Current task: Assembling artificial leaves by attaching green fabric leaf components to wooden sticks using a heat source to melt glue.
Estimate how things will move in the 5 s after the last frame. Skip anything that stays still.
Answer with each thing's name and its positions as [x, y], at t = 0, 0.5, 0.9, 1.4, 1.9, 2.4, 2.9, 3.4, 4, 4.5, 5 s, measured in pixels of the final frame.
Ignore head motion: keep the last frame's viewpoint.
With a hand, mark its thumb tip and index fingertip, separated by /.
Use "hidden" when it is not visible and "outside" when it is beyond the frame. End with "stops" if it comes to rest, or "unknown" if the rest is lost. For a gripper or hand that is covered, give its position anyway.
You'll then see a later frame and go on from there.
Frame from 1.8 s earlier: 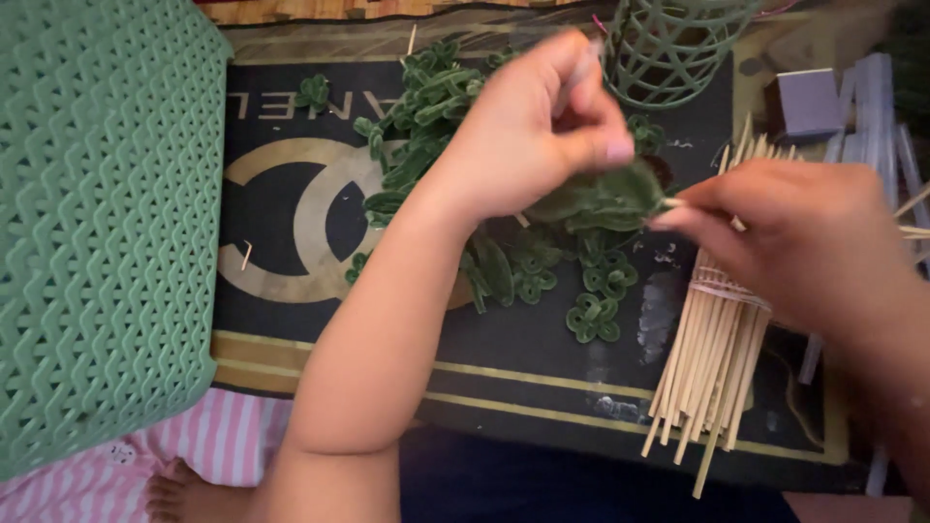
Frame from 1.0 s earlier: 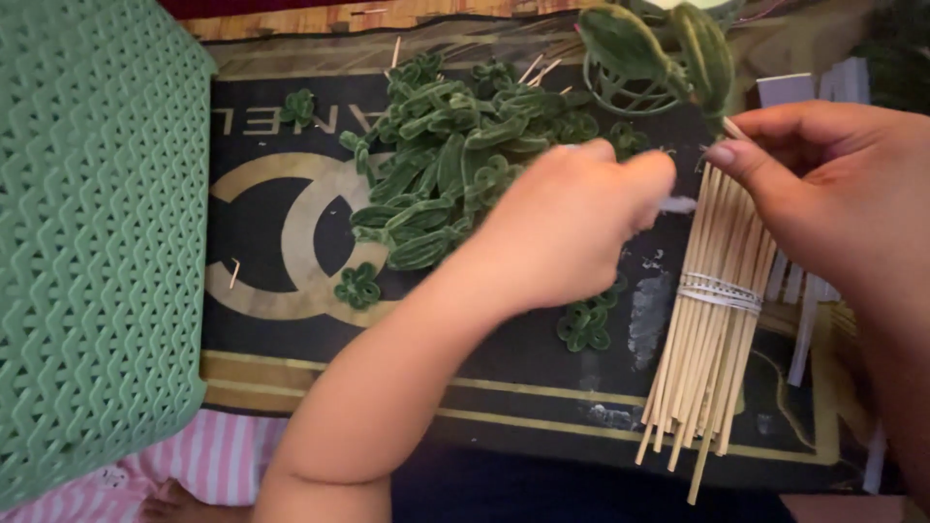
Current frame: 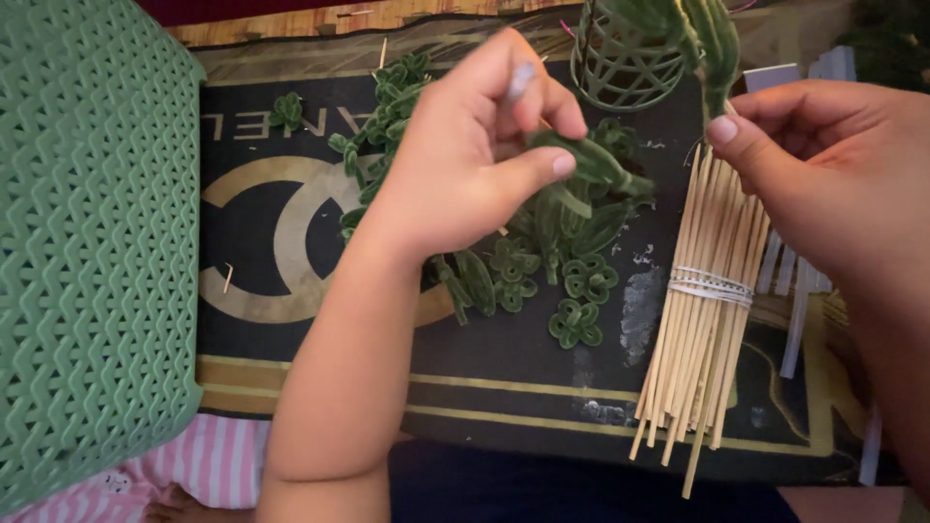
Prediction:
wooden stick with green leaves: [715, 96] [718, 90] [885, 1] [858, 0] [850, 4] [846, 2] [838, 3] [837, 0] [830, 6] [831, 3] outside
short translucent glue stick: [519, 81] [597, 112] outside hidden hidden hidden hidden hidden outside stops
green fabric leaf: [593, 161] [596, 235] stops
left hand: [554, 172]/[520, 122] [629, 193]/[576, 167] [522, 3]/outside outside outside outside outside outside outside outside outside
right hand: [722, 130]/[722, 117] [725, 125]/[726, 110] [885, 36]/[896, 28] [837, 63]/[851, 55] [836, 58]/[832, 52] [843, 59]/[828, 35] [836, 63]/[818, 40] [834, 61]/[817, 40] [828, 68]/[815, 46] [827, 66]/[810, 46] [826, 65]/[805, 44]

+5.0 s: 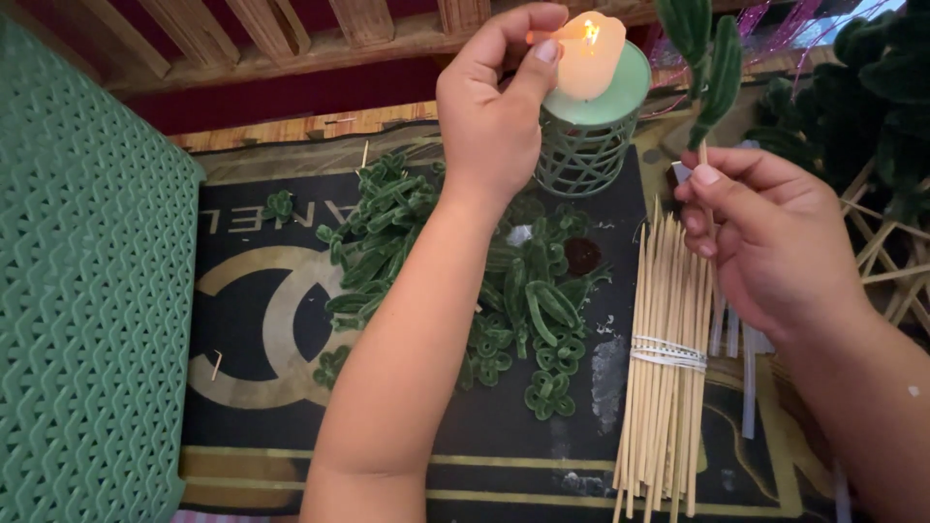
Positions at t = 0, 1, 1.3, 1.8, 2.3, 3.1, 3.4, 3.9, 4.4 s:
wooden stick with green leaves: [702, 128] [714, 103] [714, 104] [714, 108] [711, 107] [764, 97] [754, 107] [701, 140] [632, 182]
short translucent glue stick: [552, 35] [714, 131] [714, 134] [712, 134] [707, 136] [528, 94] [426, 71] [415, 168] [515, 247]
left hand: [551, 52]/[558, 19] [679, 166]/[718, 144] [683, 171]/[716, 146] [686, 159]/[705, 144] [697, 127]/[674, 134] [663, 49]/[630, 80] [424, 99]/[348, 112] [416, 189]/[427, 171] [488, 274]/[501, 244]
right hand: [709, 174]/[692, 158] [717, 174]/[706, 162] [722, 173]/[708, 163] [722, 171]/[707, 159] [721, 175]/[697, 153] [766, 156]/[759, 122] [757, 158]/[747, 136] [711, 196]/[713, 169] [652, 227]/[645, 205]

